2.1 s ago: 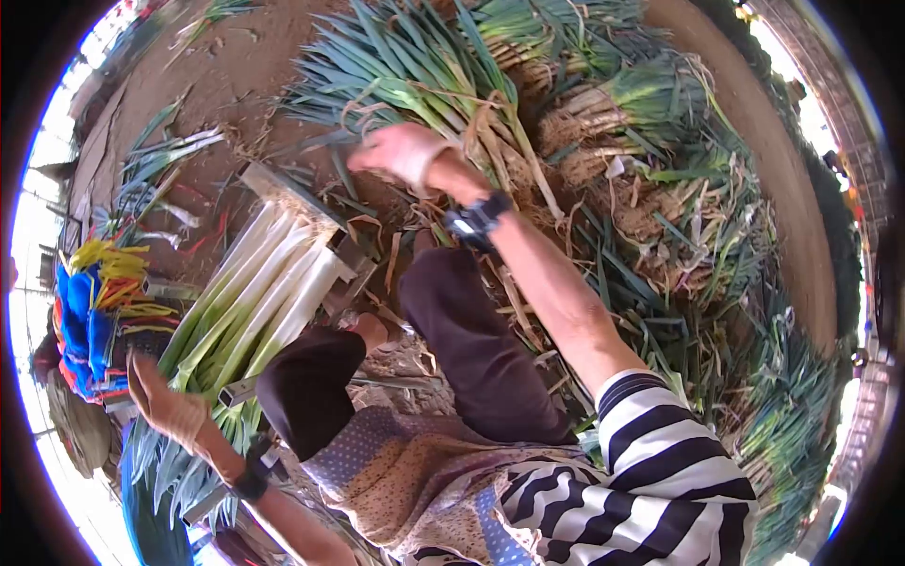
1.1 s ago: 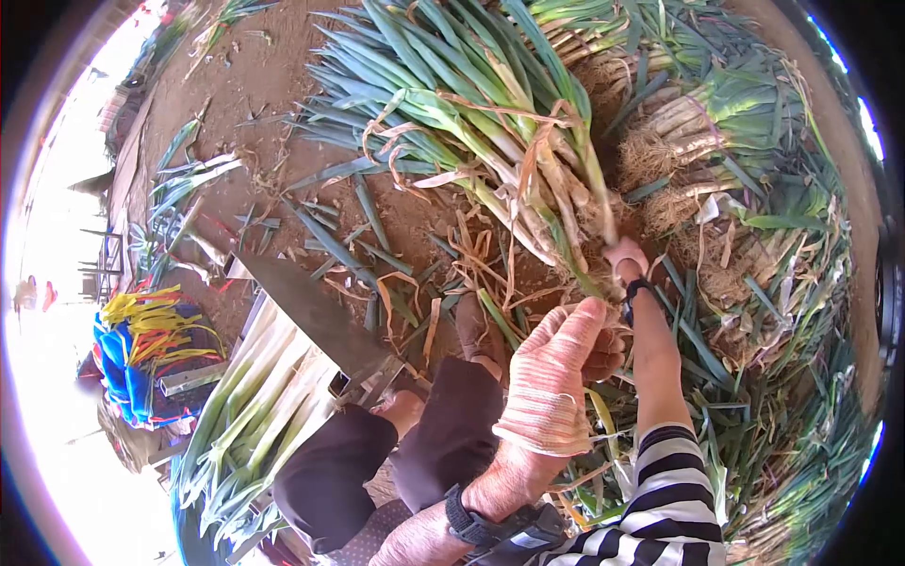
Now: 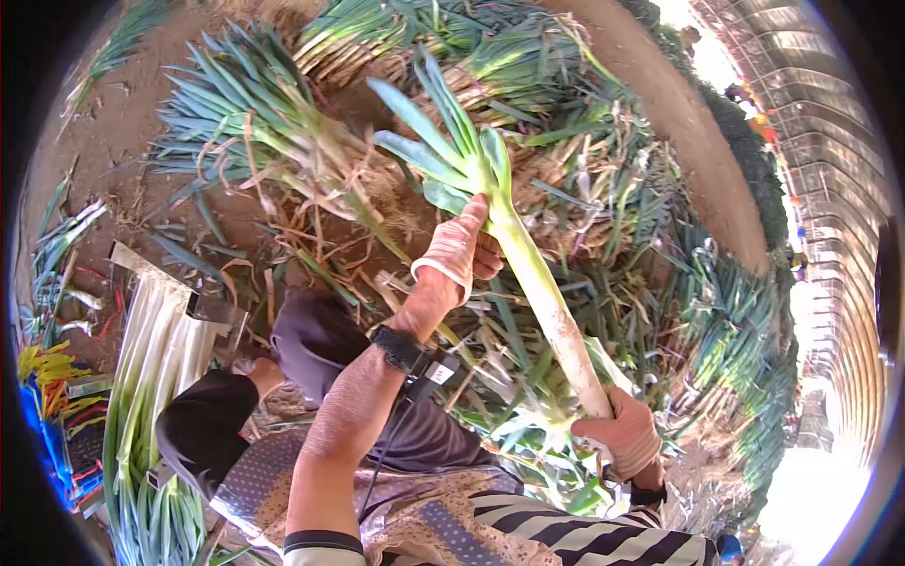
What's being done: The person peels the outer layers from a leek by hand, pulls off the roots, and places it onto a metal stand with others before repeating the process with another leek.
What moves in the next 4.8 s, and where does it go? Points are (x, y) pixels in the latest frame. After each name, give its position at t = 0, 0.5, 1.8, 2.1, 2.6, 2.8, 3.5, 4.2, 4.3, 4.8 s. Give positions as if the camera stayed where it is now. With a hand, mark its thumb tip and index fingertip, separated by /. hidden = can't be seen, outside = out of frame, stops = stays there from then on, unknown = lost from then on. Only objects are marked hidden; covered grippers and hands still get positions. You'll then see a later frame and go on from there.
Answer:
long leek with green leaves: (512, 238) (435, 198) (337, 249) (353, 231) (358, 198) (367, 199) (370, 195) (355, 217) (354, 220) (377, 230)
left hand: (478, 195)/(491, 234) (355, 135)/(415, 146) (263, 178)/(308, 173) (271, 173)/(307, 160) (318, 168)/(328, 162) (327, 174)/(335, 166) (361, 203)/(369, 200) (285, 165)/(346, 158) (285, 166)/(341, 158) (345, 173)/(370, 160)
right hand: (576, 429)/(589, 406) (528, 393)/(545, 364) (577, 426)/(582, 414) (592, 383)/(602, 377) (451, 319)/(469, 291) (456, 320)/(477, 293) (470, 339)/(463, 328) (461, 351)/(461, 341) (457, 343)/(458, 326) (392, 202)/(386, 191)

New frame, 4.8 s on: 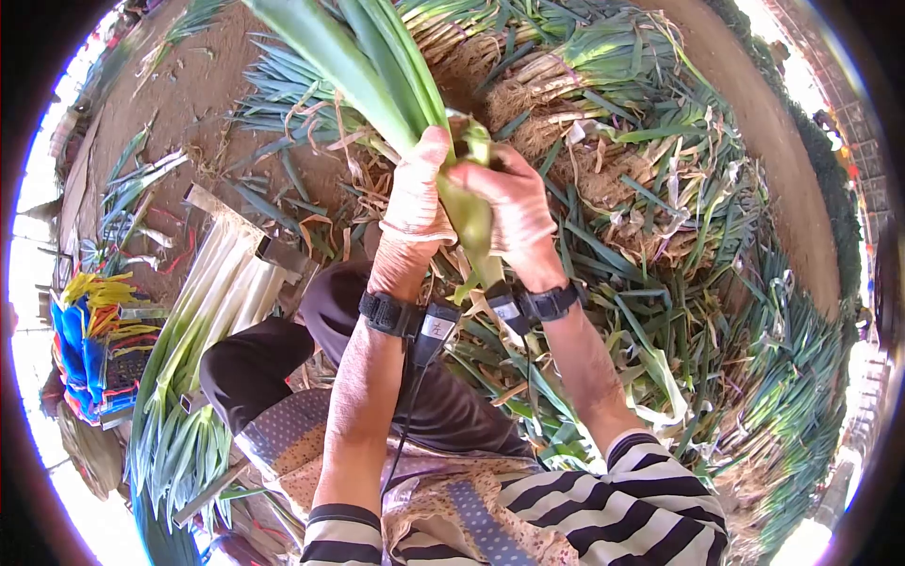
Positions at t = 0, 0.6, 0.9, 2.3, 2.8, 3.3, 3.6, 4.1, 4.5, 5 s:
long leek with green leaves: (455, 191) (414, 219) (431, 243) (400, 210) (374, 212) (380, 199) (359, 153) (85, 330) (161, 345) (186, 323)
peeled outer leek layer: (475, 146) (543, 346) (565, 368) (544, 378) hidden hidden hidden hidden hidden hidden
left hand: (426, 129)/(454, 123) (322, 133)/(368, 135) (339, 138)/(384, 146) (331, 136)/(330, 149) (284, 144)/(317, 147) (252, 149)/(280, 149) (288, 146)/(320, 130) (57, 385)/(63, 363) (130, 398)/(146, 389) (186, 372)/(186, 375)
right hand: (473, 164)/(468, 154) (555, 371)/(565, 361) (583, 392)/(591, 389) (550, 413)/(566, 410) (555, 326)/(545, 279) (645, 389)/(632, 389) (626, 363)/(649, 344) (565, 378)/(576, 369) (549, 382)/(560, 371) (541, 394)/(556, 382)

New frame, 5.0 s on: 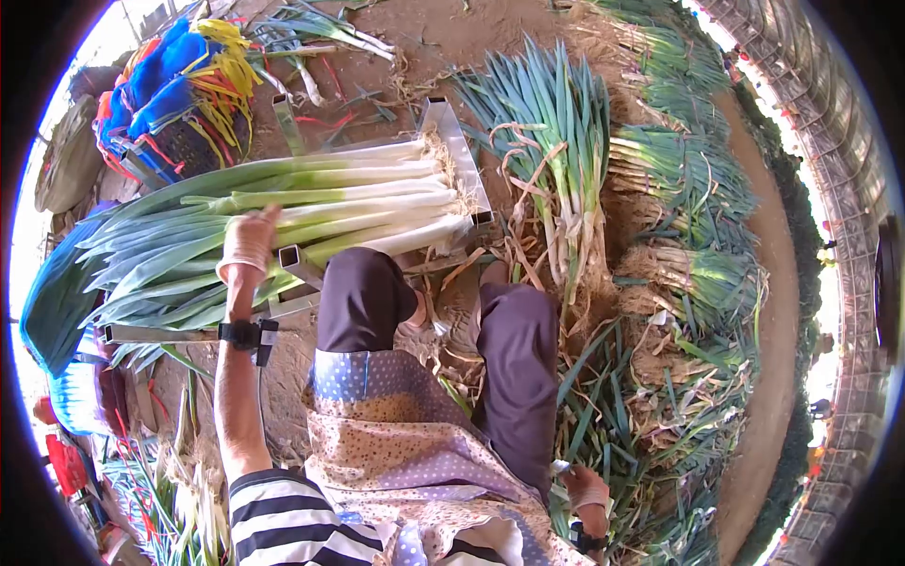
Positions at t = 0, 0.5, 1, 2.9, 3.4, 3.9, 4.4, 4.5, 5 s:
thick leek with curved white stem: hidden hidden (677, 244) (687, 314) (655, 315) (637, 304) (629, 292) (647, 285) (625, 281)
left hand: (279, 220)/(272, 222) (268, 200)/(266, 197) (656, 231)/(655, 235) (663, 247)/(658, 266) (682, 281)/(676, 274) (667, 240)/(671, 255) (648, 219)/(661, 241) (641, 213)/(660, 238) (674, 234)/(676, 240)
right hand: (561, 475)/(570, 473) (557, 447)/(564, 449) (583, 343)/(577, 346) (613, 452)/(623, 451) (661, 310)/(663, 306) (592, 481)/(594, 482) (611, 440)/(631, 428) (606, 407)/(627, 390) (610, 375)/(636, 357)

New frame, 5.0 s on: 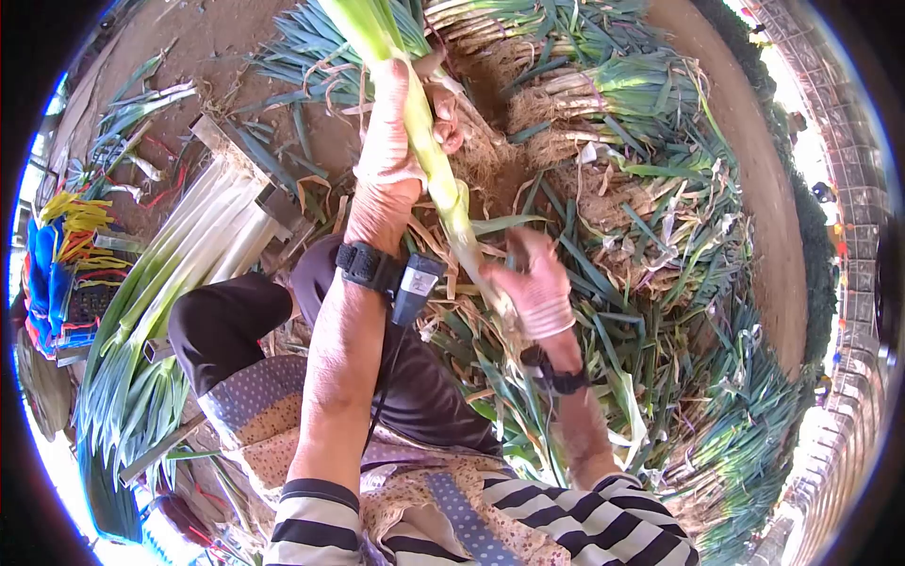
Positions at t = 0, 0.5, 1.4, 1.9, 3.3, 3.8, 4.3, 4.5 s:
thick leek with curved white stem: (430, 153) (417, 183) (469, 163) (457, 157) (432, 157) (422, 155) (436, 149) (435, 155)
left hand: (389, 63)/(441, 63) (349, 57)/(421, 73) (435, 81)/(452, 86) (443, 89)/(444, 86) (392, 70)/(447, 69) (370, 66)/(440, 69) (388, 75)/(452, 64) (382, 74)/(451, 66)
right hand: (480, 275)/(510, 233) (483, 312)/(490, 302) (544, 261)/(575, 220) (461, 202)/(475, 139) (447, 214)/(459, 147) (448, 209)/(455, 142) (462, 201)/(453, 149) (460, 235)/(474, 182)

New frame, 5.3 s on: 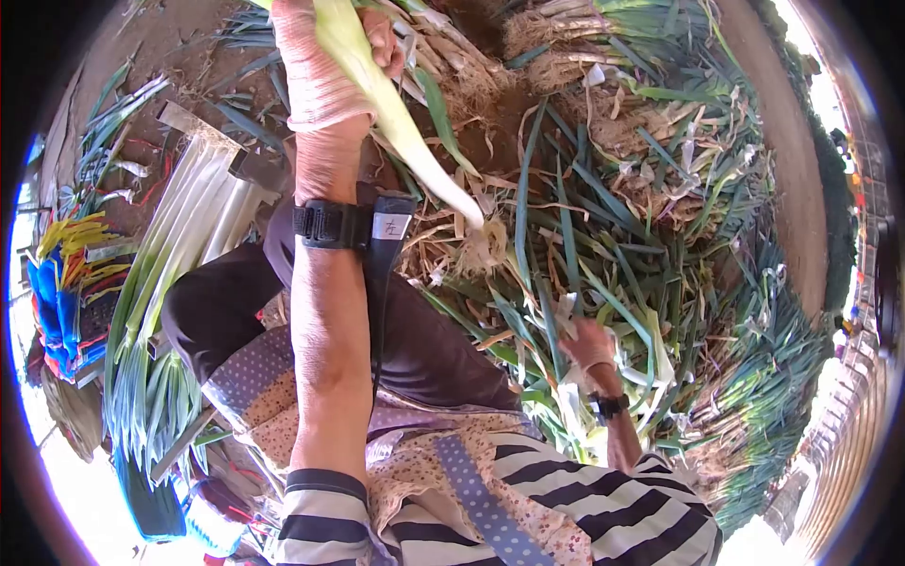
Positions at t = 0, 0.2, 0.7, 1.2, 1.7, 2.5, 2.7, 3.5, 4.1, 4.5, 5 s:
thick leek with curved white stem: (375, 92) (398, 78) (371, 78) (383, 90) (366, 121) (374, 127) (376, 128) (361, 116) (341, 99) (338, 134) (252, 120)
left hand: outside outside (248, 37)/outside (228, 43)/(384, 5) unknown
right hand: (563, 348)/(571, 330) (533, 250)/(560, 222) (470, 121)/(469, 115) (532, 146)/(522, 140) (425, 154)/(424, 148) (474, 224)/(471, 228) (495, 254)/(488, 263) (565, 337)/(568, 324) (527, 223)/(506, 224) (527, 373)/(541, 352) (580, 296)/(611, 267)

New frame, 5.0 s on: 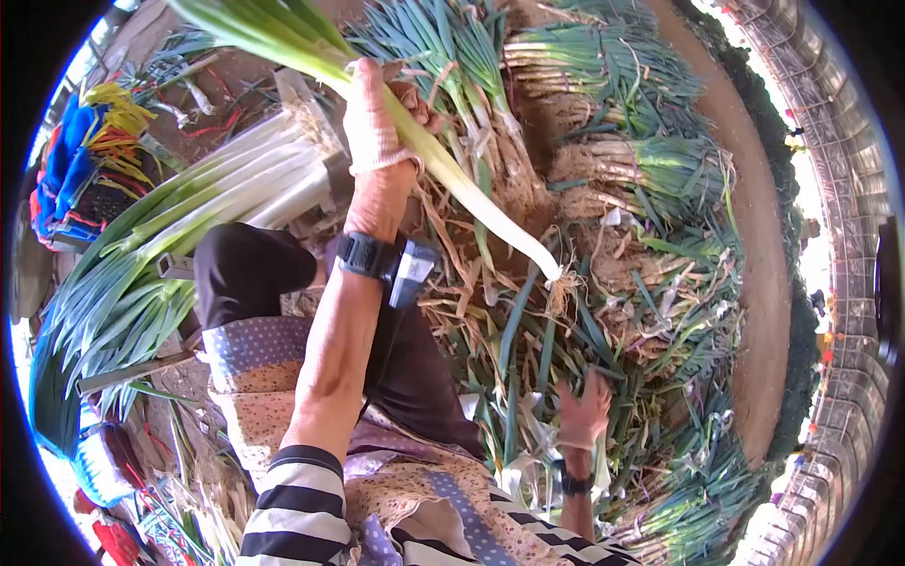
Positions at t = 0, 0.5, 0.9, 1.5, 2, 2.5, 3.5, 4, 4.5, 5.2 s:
thick leek with curved white stem: (417, 141) (117, 147) (158, 240) (190, 250) (151, 218) (167, 176) (198, 171) (229, 133) stops
right hand: (561, 385)/(591, 368) (352, 136)/(360, 94) (285, 157)/(288, 140) (309, 172)/(311, 158) (280, 158)/(286, 137) (273, 101)/(275, 96) (258, 90)/(262, 67) (490, 295)/(495, 296) (459, 207)/(467, 199) (452, 161)/(460, 164)

